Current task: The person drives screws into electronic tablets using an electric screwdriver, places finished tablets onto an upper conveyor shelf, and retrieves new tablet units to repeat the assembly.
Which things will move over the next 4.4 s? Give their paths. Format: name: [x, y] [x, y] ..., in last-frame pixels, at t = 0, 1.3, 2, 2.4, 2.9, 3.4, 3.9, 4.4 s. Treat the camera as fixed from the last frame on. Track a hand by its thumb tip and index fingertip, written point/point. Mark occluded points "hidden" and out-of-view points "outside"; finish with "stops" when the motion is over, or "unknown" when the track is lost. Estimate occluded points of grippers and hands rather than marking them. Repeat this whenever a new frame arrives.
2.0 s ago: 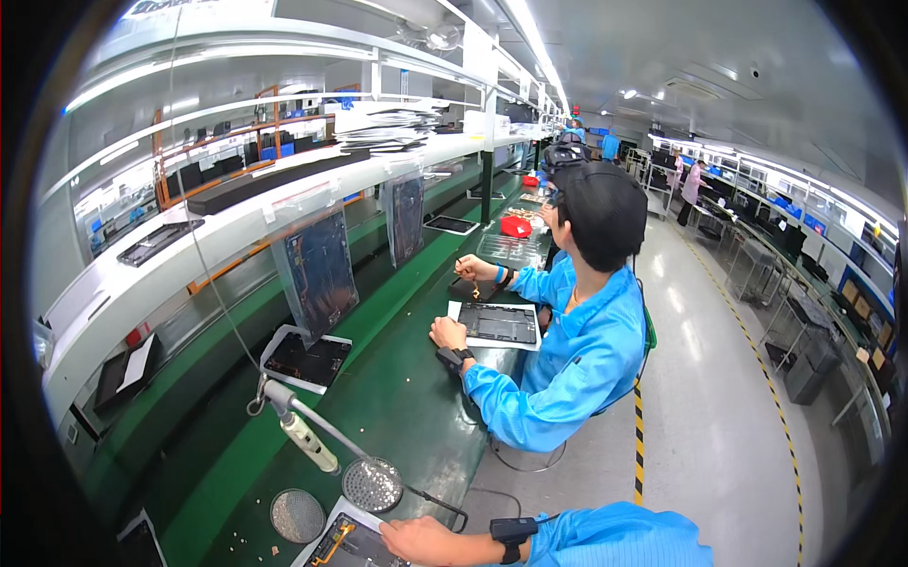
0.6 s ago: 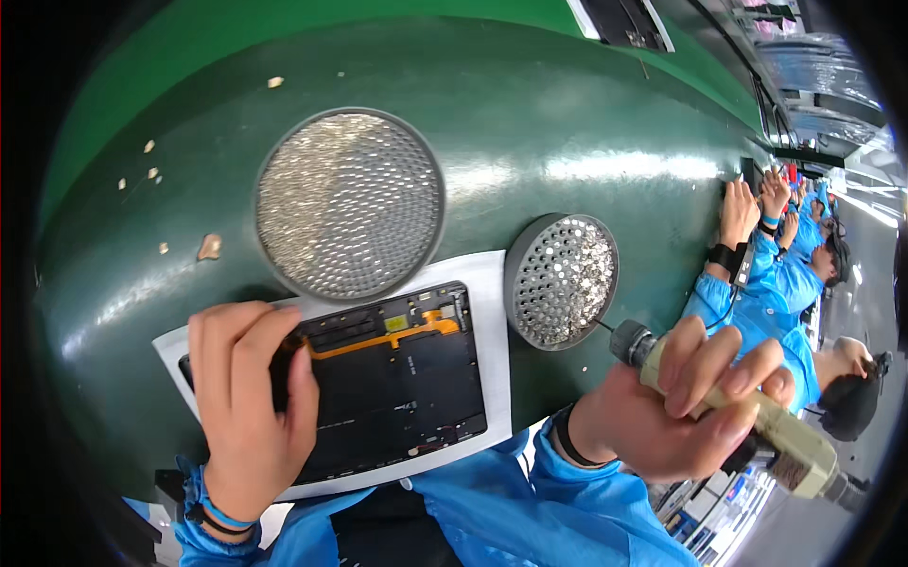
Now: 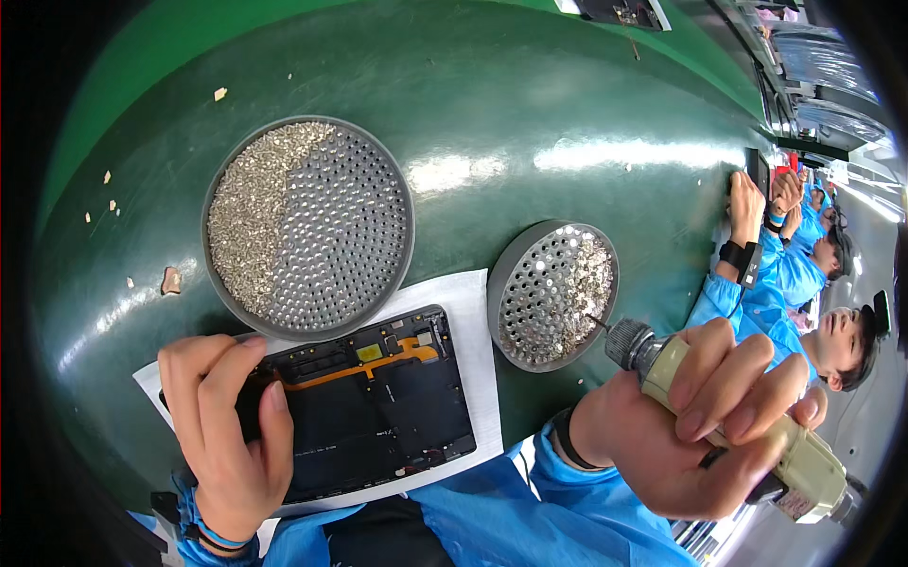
pale green electric screwdriver: [738, 422] [638, 442] [625, 447] [493, 477] [534, 456] outside outside outside
right hand: [780, 481]/[804, 398] [574, 521]/[740, 432] [603, 548]/[733, 461] outside/[743, 535] outside/[694, 443] outside outside unknown

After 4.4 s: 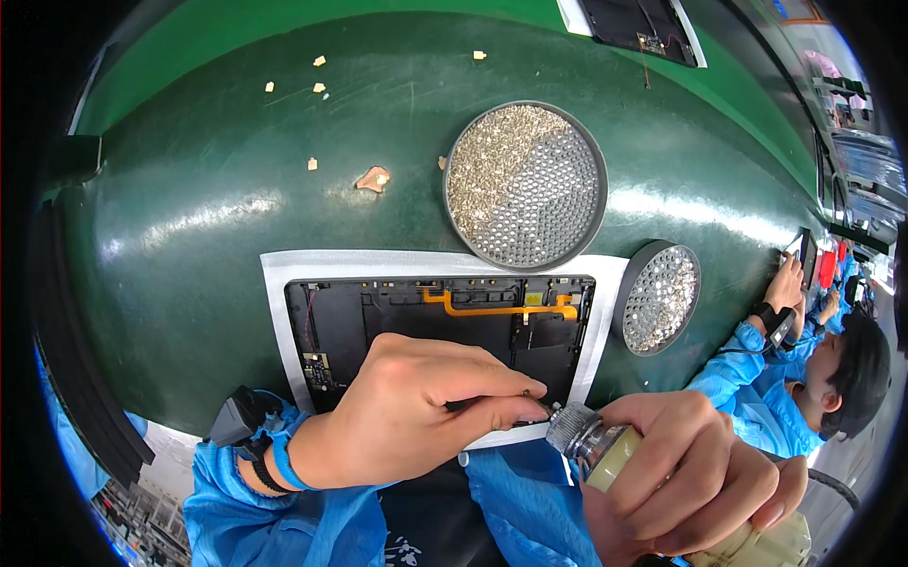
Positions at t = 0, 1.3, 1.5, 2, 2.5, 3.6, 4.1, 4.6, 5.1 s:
pale green electric screwdriver: [678, 499] [689, 338] [681, 333] [693, 364] [676, 402] [668, 366] [654, 323] [642, 301] [586, 402]
left hand: [521, 410]/[536, 387] [496, 399]/[497, 374] [492, 399]/[494, 377] [477, 409]/[491, 379] [397, 334]/[412, 294] [409, 337]/[410, 297] [409, 337]/[409, 304] [409, 338]/[411, 304] [411, 339]/[417, 296]
right hand: outside/[780, 514] [697, 453]/[773, 315] [689, 444]/[767, 309] [705, 487]/[783, 346] [668, 552]/[814, 389] [677, 518]/[809, 343] [682, 490]/[765, 288] [666, 417]/[755, 258] outside/[750, 421]

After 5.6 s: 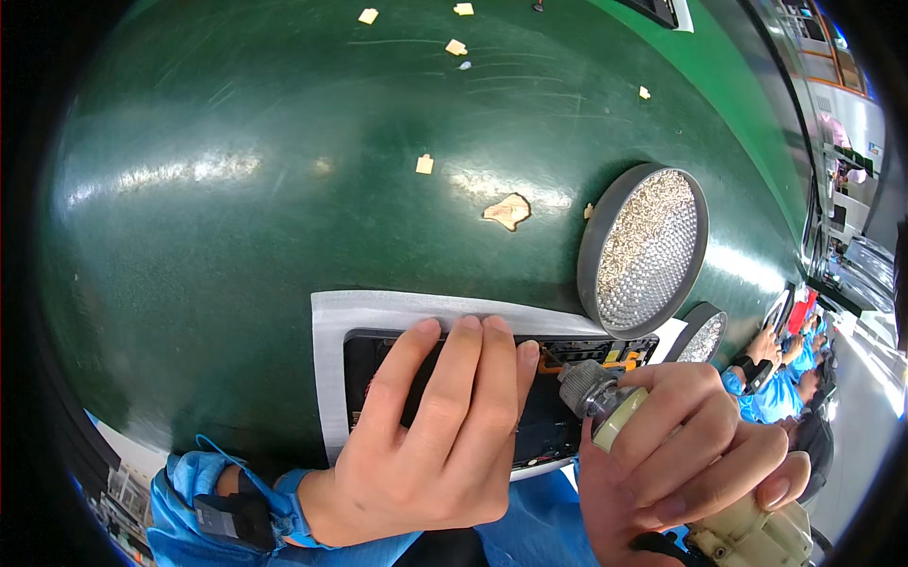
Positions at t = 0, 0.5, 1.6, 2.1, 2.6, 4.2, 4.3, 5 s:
pale green electric screwdriver: [681, 475] [678, 474] [739, 420] [738, 423] [689, 471] [810, 390] stops
black open tablet on white sheet: [511, 404] [511, 404] [511, 404] [511, 404] [511, 404] [514, 425] [517, 419] hidden
left hand: [495, 396]/[512, 349] [492, 395]/[513, 349] [479, 391]/[499, 349] [479, 394]/[498, 349] [475, 400]/[503, 368] [363, 411]/[309, 330] [360, 402]/[307, 322] unknown
right hand: outside/[822, 480] outside/[782, 519] [761, 516]/[821, 396] [758, 515]/[819, 404] outside/[828, 492] [619, 407]/[651, 389] [618, 400]/[645, 383] outside

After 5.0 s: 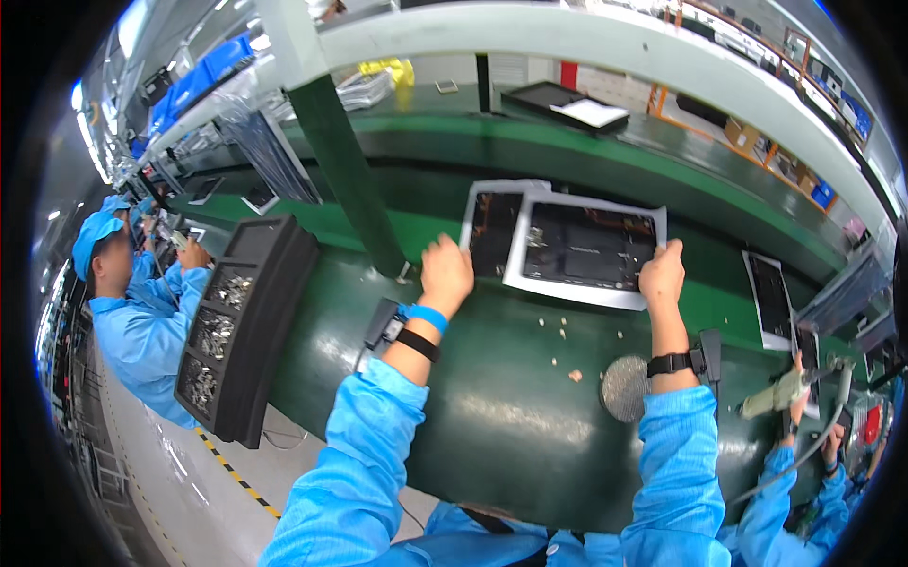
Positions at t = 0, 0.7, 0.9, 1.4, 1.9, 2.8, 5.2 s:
pale green electric screwdriver: [773, 394] [773, 394] [773, 394] [773, 394] [773, 394] [773, 394] [735, 412]
black open tablet on white sheet: [589, 248] [613, 259] stops
black open tablet on white sheet: [499, 231] [500, 233] [493, 221] [486, 284] [533, 480] [572, 479] [572, 479]
left hand: [462, 251]/[446, 244] [468, 242]/[466, 245] [483, 244]/[482, 241] [430, 319]/[435, 311] [457, 469]/[480, 456] [586, 465]/[605, 441] [579, 467]/[608, 441]
right hand: [658, 257]/[668, 253] [528, 236]/[547, 243] [527, 241]/[538, 250] [563, 264]/[579, 259] [613, 500]/[623, 502] [740, 399]/[783, 409] [751, 418]/[757, 396]

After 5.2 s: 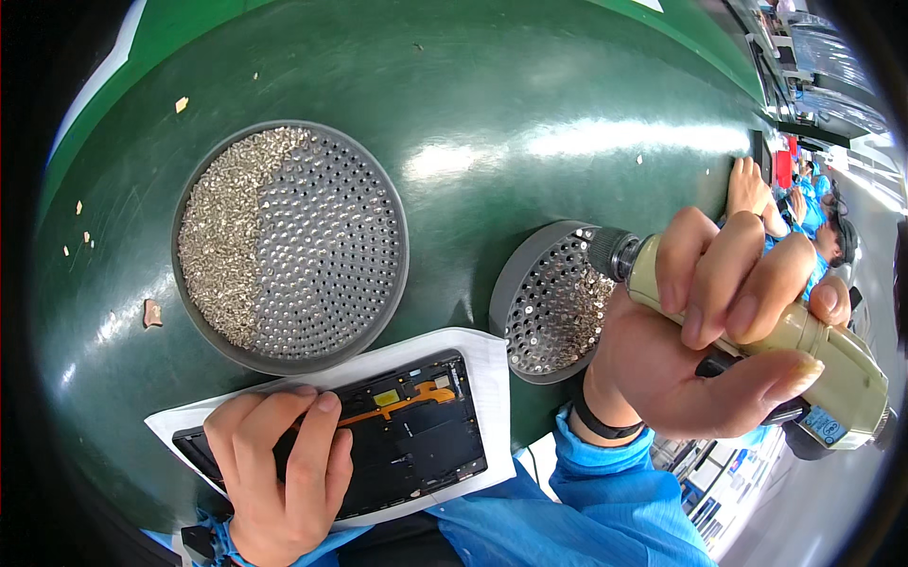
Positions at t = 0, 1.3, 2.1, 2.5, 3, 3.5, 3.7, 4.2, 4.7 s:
pale green electric screwdriver: [745, 333] [433, 558] outside outside outside [150, 523] [155, 534] outside [225, 560]
left hand: [324, 440]/[326, 398] [351, 456]/[314, 441] [269, 454]/[259, 423] [278, 460]/[265, 421] [276, 462]/[259, 425] [281, 462]/[265, 428] [281, 461]/[261, 429] [288, 459]/[274, 424] [293, 448]/[272, 427]
right hand: [808, 427]/[833, 294] outside unknown

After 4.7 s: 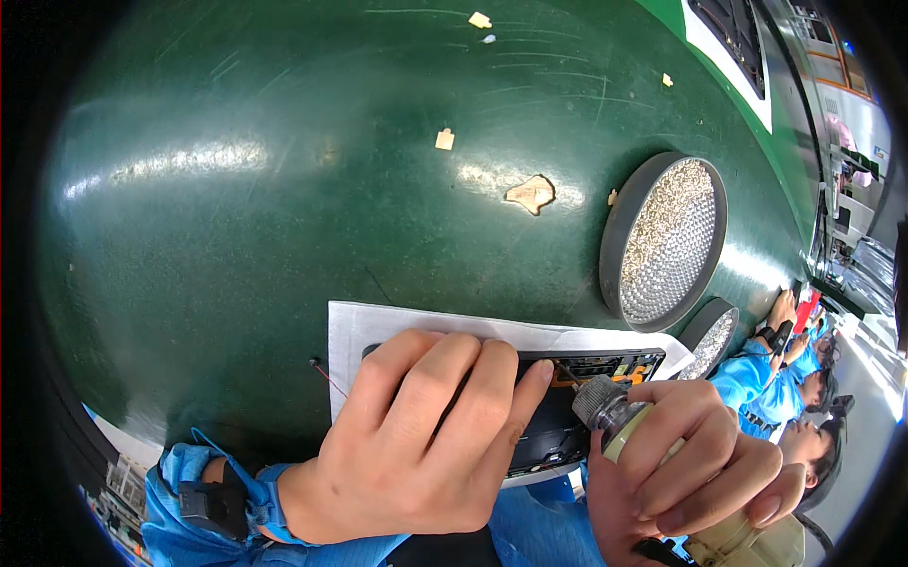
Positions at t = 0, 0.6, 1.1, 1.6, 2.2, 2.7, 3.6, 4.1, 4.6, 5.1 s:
pale green electric screwdriver: [688, 482] [686, 490] [760, 419] [763, 414] [691, 485] [689, 486] [696, 493] [745, 439] [829, 360] [829, 360]
black open tablet on white sheet: [514, 415] [514, 415] [514, 415] [514, 415] [514, 415] [514, 415] [514, 415] [514, 415] [533, 424] hidden
left hand: [504, 399]/[527, 372] [508, 404]/[533, 380] [474, 401]/[519, 371] [473, 400]/[522, 371] [491, 401]/[524, 377] [507, 401]/[514, 366] [515, 410]/[523, 384] [376, 453]/[312, 390] [331, 409]/[301, 361] [268, 118]/[259, 34]
right hand: outside/[798, 514] outside/[766, 518] [783, 533]/[848, 398] [798, 509]/[847, 383] outside/[813, 521] outside/[773, 508] outside/[749, 557] [725, 524]/[787, 426] [645, 410]/[645, 405] unknown

